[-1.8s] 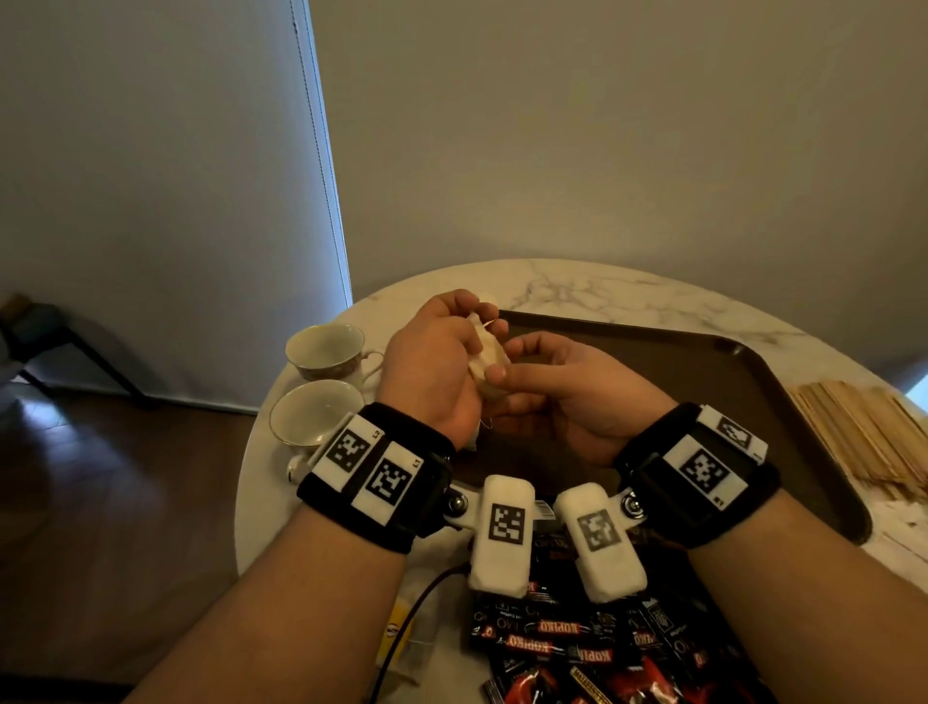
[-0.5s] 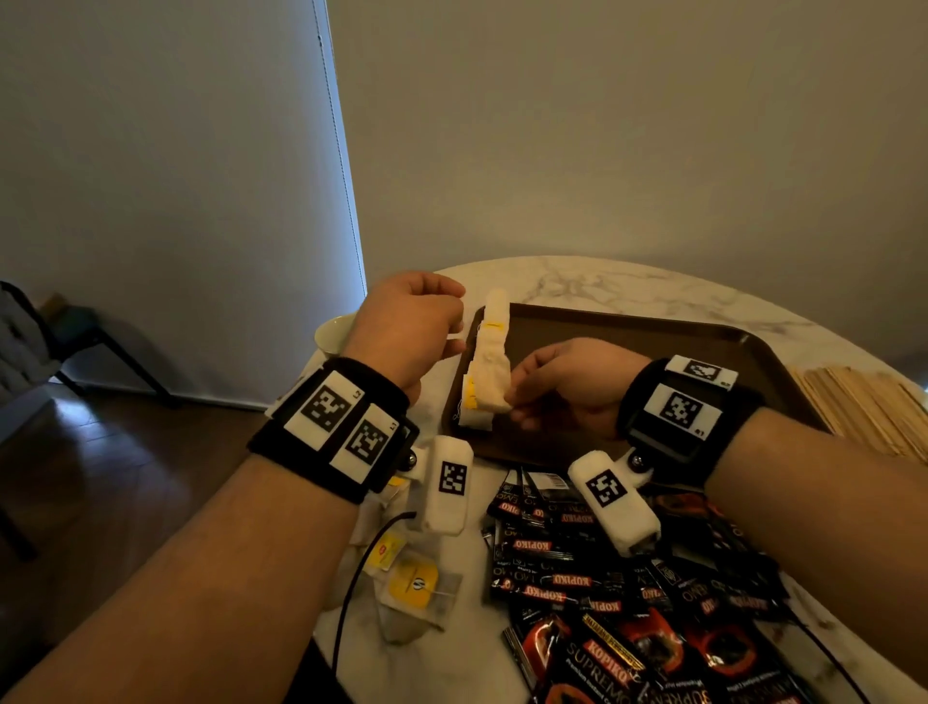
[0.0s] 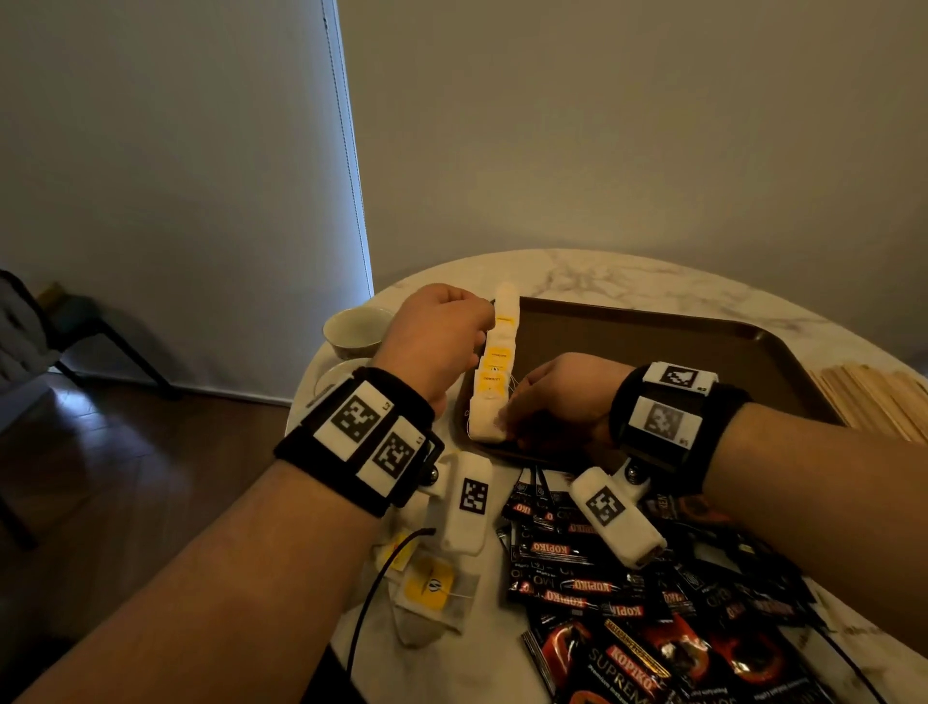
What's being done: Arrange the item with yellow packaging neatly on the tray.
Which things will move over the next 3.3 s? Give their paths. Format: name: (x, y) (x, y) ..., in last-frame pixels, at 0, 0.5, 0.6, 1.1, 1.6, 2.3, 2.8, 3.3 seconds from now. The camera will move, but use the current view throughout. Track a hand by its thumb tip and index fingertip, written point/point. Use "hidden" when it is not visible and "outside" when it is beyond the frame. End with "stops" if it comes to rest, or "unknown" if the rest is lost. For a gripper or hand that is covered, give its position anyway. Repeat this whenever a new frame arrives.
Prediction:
white tea bag: (506, 295) (506, 295) (506, 295) (506, 295) (506, 295) hidden hidden (545, 303)
left hand: (483, 311)/(487, 307) (515, 323)/(507, 328) (516, 327)/(507, 333) (512, 332)/(503, 336) (511, 307)/(502, 314) (514, 279)/(501, 283) (517, 253)/(511, 263) (548, 234)/(554, 266)
right hand: (503, 420)/(504, 418) (512, 416)/(507, 416) (513, 411)/(505, 409) (530, 396)/(518, 398) (536, 358)/(521, 358) (541, 317)/(529, 315) (541, 302)/(526, 296) (549, 296)/(553, 297)

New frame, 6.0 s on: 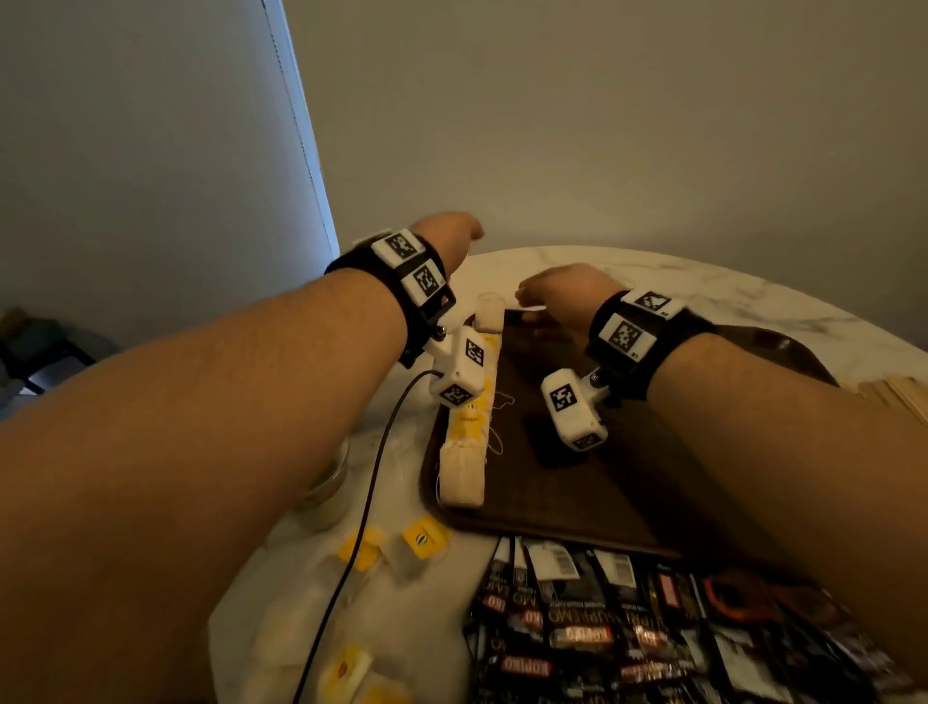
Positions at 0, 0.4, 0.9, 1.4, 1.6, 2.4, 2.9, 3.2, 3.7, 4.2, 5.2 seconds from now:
white tea bag: (461, 479) (466, 465) hidden hidden hidden hidden hidden hidden (468, 540) (447, 538) (559, 348)
bunch of yellow-tagged tea bags: (352, 675) (352, 675) (353, 679) (348, 619) (347, 555) (572, 345) (569, 362) (535, 355) (404, 314) (359, 339) (493, 325)
left hand: (477, 234)/(457, 253) (401, 210)/(422, 225) outside (310, 683)/(314, 656) (303, 633)/(286, 635) (525, 371)/(541, 358) (590, 327)/(603, 322) (557, 354)/(558, 340) (421, 294)/(420, 295) (367, 307)/(365, 310) (553, 341)/(539, 319)
right hand: (518, 298)/(519, 298) (410, 512)/(407, 460) outside/(300, 577) (377, 663)/(348, 621) (373, 597)/(351, 562) (589, 334)/(581, 315) (570, 329)/(559, 330) (576, 306)/(550, 323) (468, 408)/(464, 404) (449, 555)/(467, 510) (557, 332)/(549, 294)

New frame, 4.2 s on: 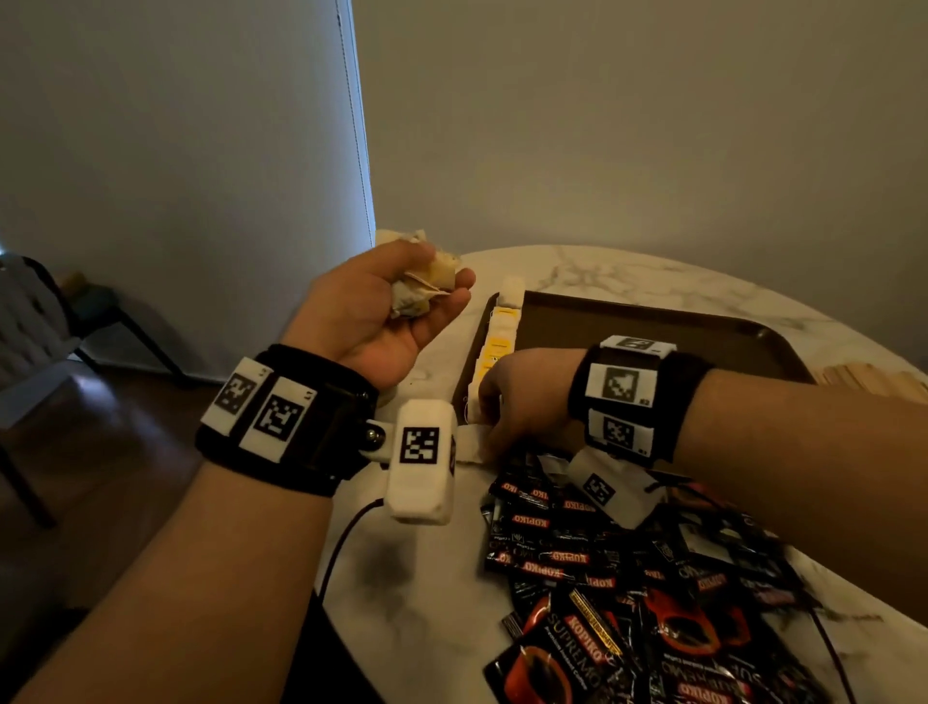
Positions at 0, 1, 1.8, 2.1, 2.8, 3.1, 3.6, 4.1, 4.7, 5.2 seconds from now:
white tea bag: (473, 443) (570, 305) (550, 307) (578, 271) hidden hidden hidden hidden hidden hidden
bunch of yellow-tagged tea bags: (420, 279) (521, 287) (505, 290) (482, 284) (478, 284) (483, 285) (521, 304) (501, 298) (508, 298) (502, 288)
tea bag with yellow tag: hidden hidden hidden hidden hidden hidden hidden (543, 291) (551, 271) (556, 279)
left hand: (435, 248)/(433, 251) (566, 300)/(556, 285) (541, 301)/(525, 285) (521, 287)/(501, 279) (514, 288)/(495, 279) (517, 288)/(498, 281) (552, 318)/(546, 298) (527, 288)/(522, 282) (522, 290)/(525, 286) (535, 262)/(526, 273)
right hand: (474, 453)/(488, 430) (570, 292)/(566, 264) (562, 323)/(565, 291) (589, 287)/(608, 267) (518, 312)/(523, 300) (524, 301)/(524, 303) (530, 288)/(534, 291) (548, 280)/(553, 284) (563, 262)/(566, 254) (560, 263)/(554, 254)

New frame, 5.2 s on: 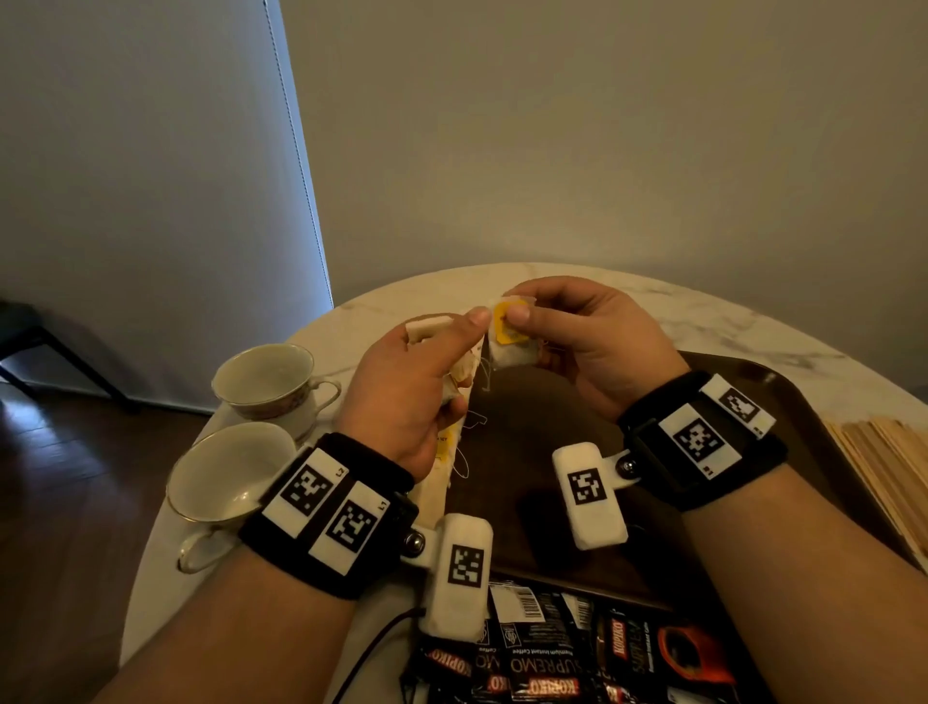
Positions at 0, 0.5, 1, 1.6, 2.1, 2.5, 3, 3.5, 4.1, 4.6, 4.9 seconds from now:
bunch of yellow-tagged tea bags: (441, 343) (431, 340) (428, 339) (396, 326) (393, 325) (434, 352) (451, 352) (456, 365) (438, 336) stops
tea bag with yellow tag: (512, 331) (478, 322) (478, 330) (469, 340) (457, 357) stops
tea bag with yellow and red tag: hidden hidden hidden hidden hidden hidden (502, 373) (481, 370) (518, 339) (496, 333) (486, 334)
left hand: (483, 310)/(474, 323) (461, 311)/(452, 311) (457, 316)/(449, 313) (429, 308)/(424, 306) (430, 311)/(423, 309) (450, 343)/(449, 328) (497, 364)/(474, 332) (483, 334)/(486, 338) (479, 312)/(475, 325) (472, 320)/(468, 319) (473, 326)/(467, 322)
right hand: (515, 312)/(509, 298) (509, 326)/(506, 312) (494, 338)/(489, 320) (483, 353)/(484, 349) (471, 362)/(472, 365) (472, 328)/(480, 336) (505, 364)/(511, 364) (510, 368)/(501, 351) (527, 322)/(523, 295) (517, 336)/(516, 329) (510, 344)/(504, 331)

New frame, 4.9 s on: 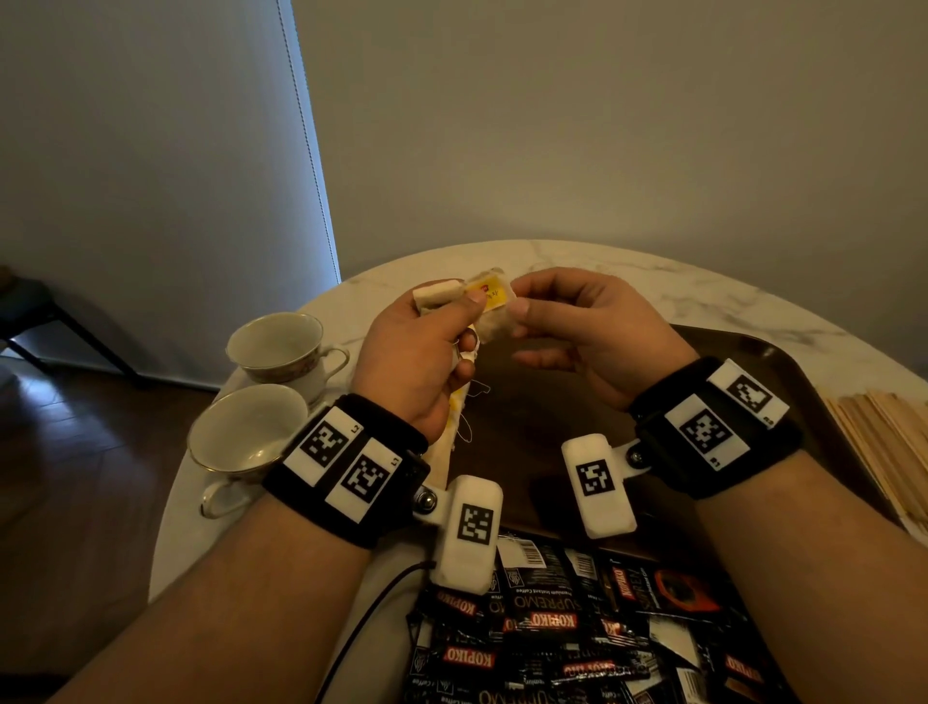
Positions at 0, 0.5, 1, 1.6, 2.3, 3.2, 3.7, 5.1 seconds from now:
bunch of yellow-tagged tea bags: (441, 300) (434, 298) (398, 285) (441, 345) (457, 361) (441, 350) hidden hidden
tea bag with yellow and red tag: (490, 302) (487, 308) (462, 348) hidden hidden hidden hidden (449, 343)
tea bag with yellow and red tag: hidden hidden hidden hidden (530, 295) (519, 329) (526, 297) (477, 300)
left hand: (477, 294)/(472, 291) (471, 288)/(466, 285) (436, 277)/(432, 274) (453, 322)/(467, 313) (481, 324)/(485, 322) (462, 295)/(468, 305) (491, 291)/(493, 286) (455, 272)/(458, 279)
right hand: (513, 311)/(507, 299) (509, 319)/(511, 310) (478, 360)/(478, 350) (481, 316)/(480, 324) (551, 277)/(549, 278) (529, 321)/(520, 314) (545, 278)/(544, 271) (492, 319)/(505, 291)

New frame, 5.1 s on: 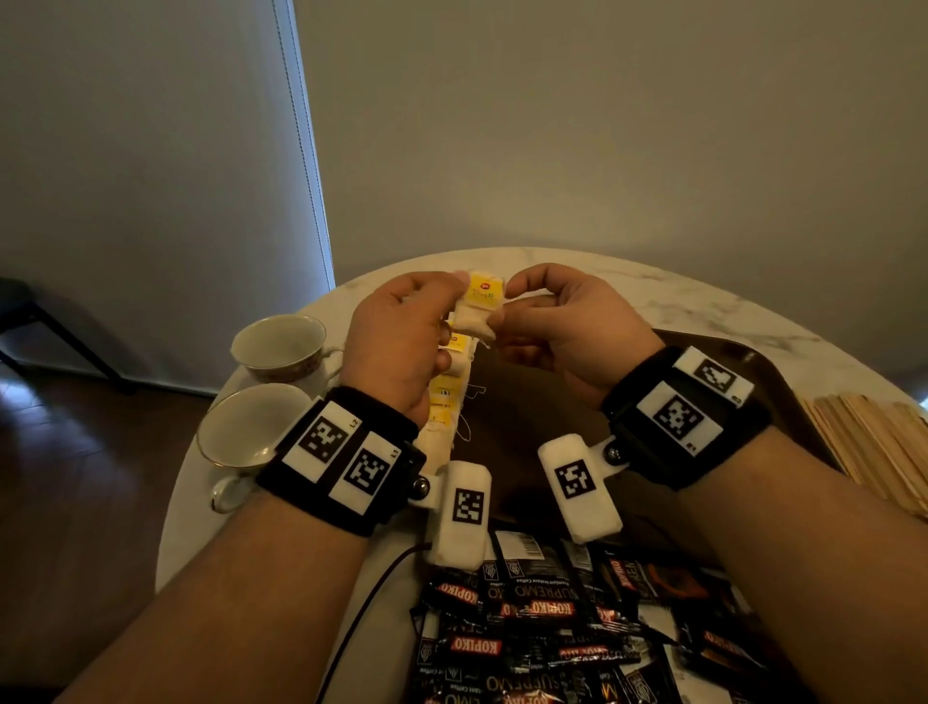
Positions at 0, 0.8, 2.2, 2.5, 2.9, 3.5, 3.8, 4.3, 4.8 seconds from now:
bunch of yellow-tagged tea bags: hidden hidden (463, 359) (436, 355) (431, 343) (423, 324) (408, 313) (423, 325) hidden
tea bag with yellow and red tag: (478, 303) (446, 367) hidden hidden hidden (442, 367) (442, 367) hidden hidden
tea bag with yellow tag: hidden hidden (493, 351) (528, 320) (522, 340) (480, 336) (442, 387) (446, 394) hidden
left hand: (457, 276)/(460, 283) (423, 279)/(426, 284) (466, 339)/(475, 310) (441, 336)/(450, 311) (506, 318)/(504, 323) (435, 279)/(435, 285) (410, 277)/(414, 283) (420, 293)/(440, 289) (466, 323)/(504, 318)
right hand: (492, 322)/(504, 296) (476, 362)/(467, 362) (502, 350)/(511, 339) (540, 299)/(530, 291) (524, 306)/(522, 289) (495, 350)/(498, 333) (457, 403)/(460, 389) (464, 374)/(467, 374) (472, 359)/(479, 362)

